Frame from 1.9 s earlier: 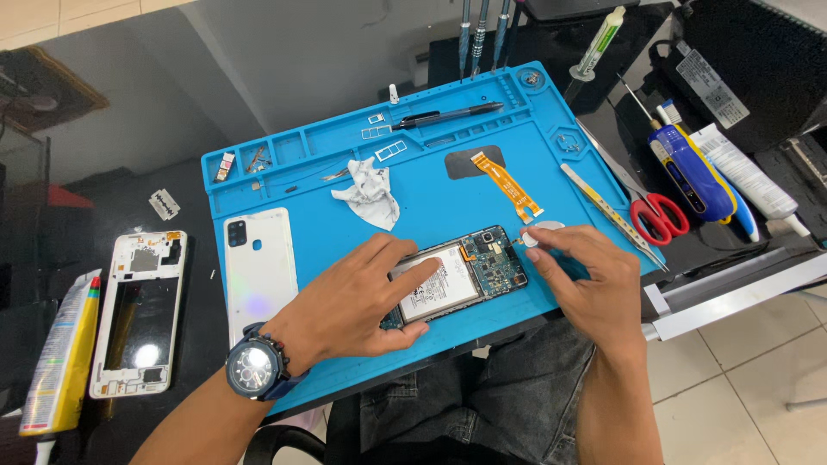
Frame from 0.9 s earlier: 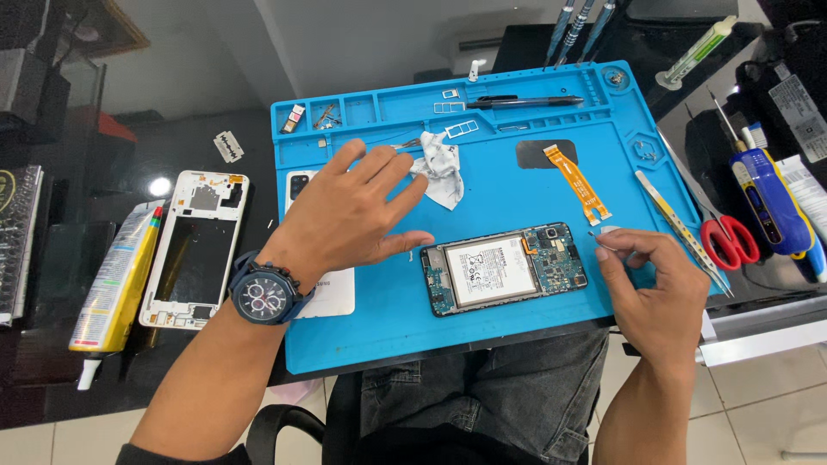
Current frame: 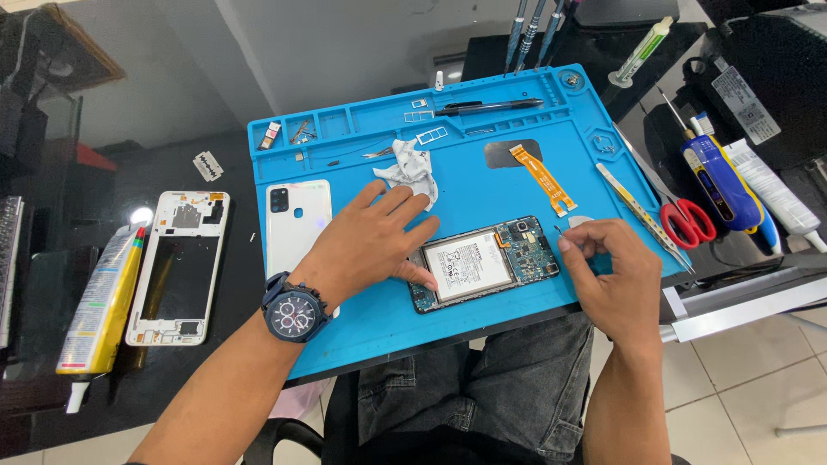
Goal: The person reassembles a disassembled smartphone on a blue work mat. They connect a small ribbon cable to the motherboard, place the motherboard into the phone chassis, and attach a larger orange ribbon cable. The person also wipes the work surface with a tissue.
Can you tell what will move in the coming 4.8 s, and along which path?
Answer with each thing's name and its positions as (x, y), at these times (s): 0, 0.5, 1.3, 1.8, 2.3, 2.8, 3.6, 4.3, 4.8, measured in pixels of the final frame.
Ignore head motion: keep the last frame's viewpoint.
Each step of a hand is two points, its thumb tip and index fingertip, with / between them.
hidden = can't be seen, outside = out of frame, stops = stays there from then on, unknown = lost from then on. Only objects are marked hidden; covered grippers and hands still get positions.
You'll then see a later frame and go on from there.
small white fingerprint sensor with ribbon cable: (565, 234) (562, 227) (498, 203) stops
left hand: (434, 289)/(432, 219) (433, 289)/(433, 223) (435, 291)/(434, 224) (429, 291)/(424, 223) (430, 293)/(425, 218) (425, 304)/(411, 285) (428, 288)/(408, 279) (429, 245)/(413, 238) (444, 215)/(441, 211)
right hand: (562, 236)/(567, 236) (563, 234)/(564, 226) (505, 196)/(493, 194) (557, 187)/(558, 171) (580, 202)/(582, 194) (576, 206)/(576, 199) (572, 206)/(573, 201) (573, 208)/(576, 205) (577, 202)/(575, 202)

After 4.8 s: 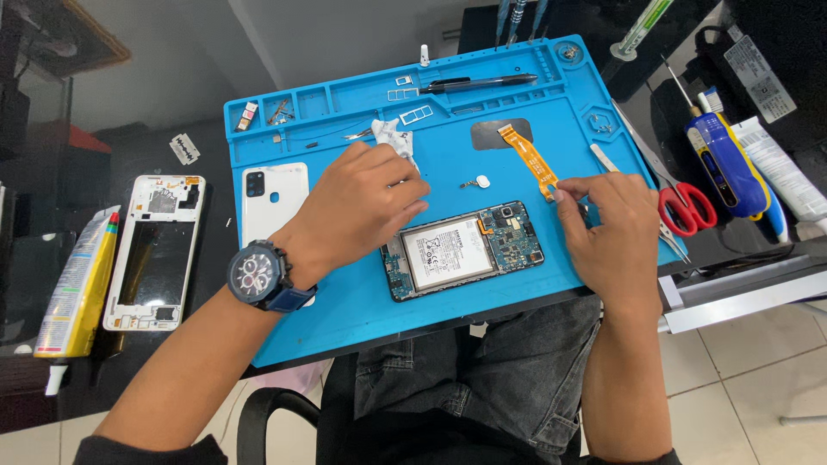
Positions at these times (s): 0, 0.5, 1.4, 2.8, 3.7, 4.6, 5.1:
small white fingerprint sensor with ribbon cable: (481, 182) (480, 183) (450, 252) (424, 273) (412, 205) stops
crumpled white tissue: (393, 139) (393, 139) (393, 139) (393, 139) (393, 139) (370, 136) (315, 119)
left hand: (420, 200)/(417, 196) (462, 186)/(457, 180) (444, 243)/(444, 245) (440, 287)/(427, 269) (392, 210)/(394, 208) (356, 153)/(355, 152) (278, 128)/(319, 123)
right hand: (562, 187)/(560, 186) (565, 193)/(565, 191) (562, 191)/(562, 192) (561, 192)/(563, 191) (559, 196)/(562, 193) (627, 181)/(628, 184) (621, 181)/(622, 184)

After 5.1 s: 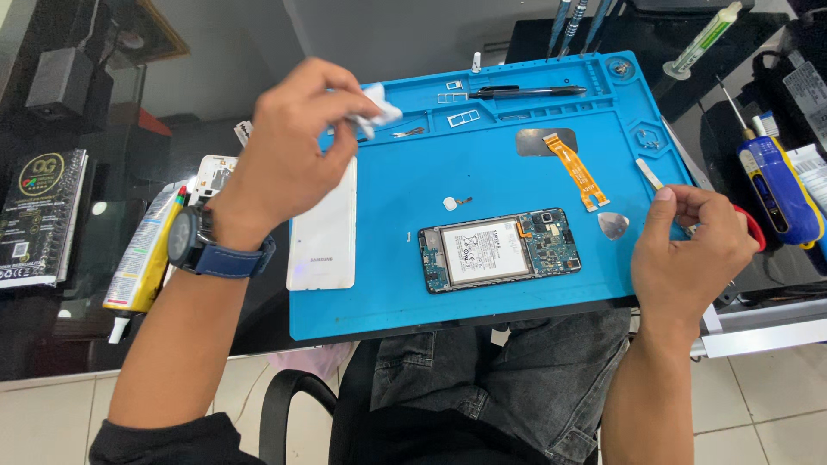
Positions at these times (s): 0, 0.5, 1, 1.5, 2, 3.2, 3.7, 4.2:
crumpled white tissue: (375, 111) (390, 166) stops
left hand: (344, 115)/(382, 113) (404, 243)/(403, 240) (412, 331)/(399, 341) (387, 363)/(379, 359) (249, 268)/(239, 271) (275, 211)/(276, 208) (268, 209)/(269, 209) (266, 205)/(267, 206)
right hand: (669, 193)/(669, 196) (659, 195)/(659, 198) (655, 197)/(661, 200) (652, 199)/(659, 200) (645, 201)/(654, 203) (639, 203)/(647, 207) (634, 205)/(641, 207) (580, 218)/(582, 206)

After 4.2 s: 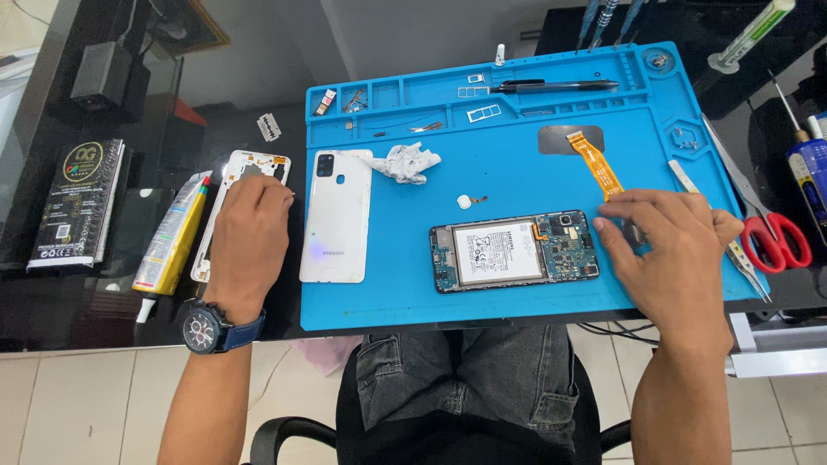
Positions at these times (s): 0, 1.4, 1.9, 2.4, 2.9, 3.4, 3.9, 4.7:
large orange ribbon cable: (600, 167) (612, 174) (609, 183) (624, 220) (513, 257) (504, 261) (530, 255) (541, 254)
left hand: (283, 199)/(284, 199) (284, 205)/(288, 203) (348, 205)/(347, 206) (467, 239)/(454, 225) (481, 280)/(507, 257) (462, 288)/(489, 254) (506, 321)/(527, 260) (515, 324)/(534, 265)
right hand: (602, 223)/(605, 211) (592, 164)/(621, 144) (593, 166)/(603, 163) (656, 190)/(680, 182) (530, 256)/(532, 241) (547, 279)/(552, 252) (553, 275)/(563, 256) (559, 269)/(569, 229)

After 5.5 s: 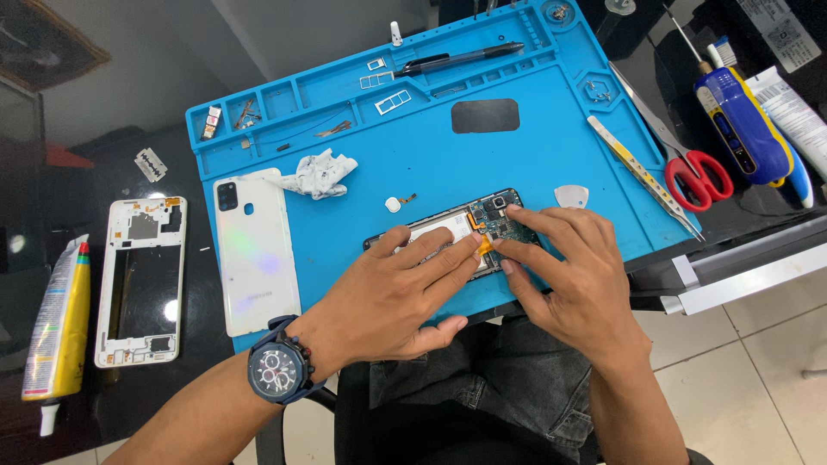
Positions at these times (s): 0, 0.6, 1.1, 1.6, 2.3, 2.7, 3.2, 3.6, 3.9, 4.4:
large orange ribbon cable: (479, 248) (479, 246) hidden hidden hidden (452, 255) (452, 255) (452, 255) (452, 255) (442, 257)
left hand: (467, 323)/(477, 256) (465, 318)/(474, 258) (485, 308)/(485, 241) (487, 303)/(482, 240) (484, 298)/(485, 242) (473, 280)/(481, 241) (471, 283)/(487, 244) (468, 282)/(487, 242) (473, 285)/(494, 240) (471, 289)/(482, 204)
right hand: (505, 256)/(498, 247) (508, 254)/(497, 249) (506, 257)/(494, 246) (506, 259)/(505, 238) (510, 260)/(515, 228) (546, 227)/(548, 207) (534, 249)/(535, 235) (509, 242)/(522, 219) (499, 234)/(518, 206) (503, 245)/(539, 195)

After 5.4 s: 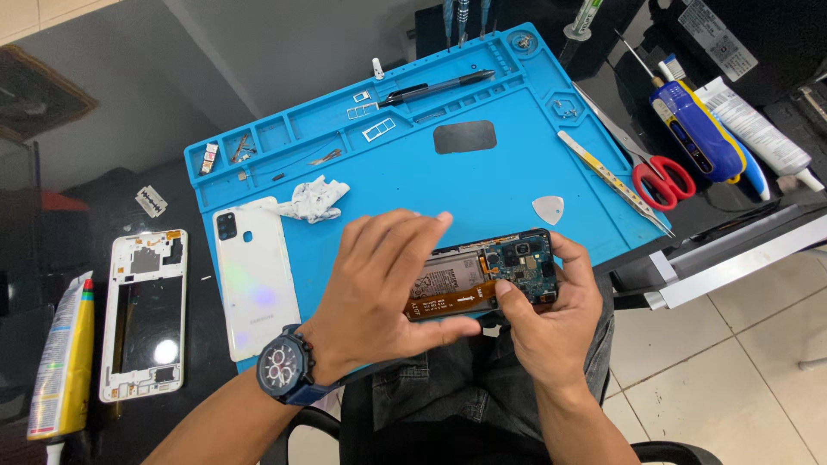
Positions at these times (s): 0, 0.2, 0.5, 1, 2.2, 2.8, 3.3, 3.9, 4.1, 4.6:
open smartphone chassis with battery and motherboard: (470, 276) (471, 278) (472, 281) (473, 285) (500, 249) (474, 338) (495, 337) (501, 341) (503, 346) (504, 354)
large orange ribbon cable: (451, 301) (464, 302) (467, 307) (467, 309) (485, 268) (467, 337) hidden hidden hidden hidden
left hand: (478, 323)/(447, 224) (460, 298)/(432, 244) (461, 299)/(428, 262) (459, 302)/(428, 263) (420, 273)/(418, 207) (448, 311)/(453, 303) (469, 366)/(476, 321) (461, 355)/(477, 325) (458, 355)/(474, 335) (463, 364)/(474, 341)
right hand: (503, 279)/(540, 238) (503, 281)/(542, 240) (506, 289)/(541, 245) (508, 298)/(544, 248) (545, 278)/(582, 238) (542, 370)/(531, 284) (485, 339)/(507, 306) (484, 345)/(514, 320) (480, 353)/(514, 332) (478, 364)/(514, 342)

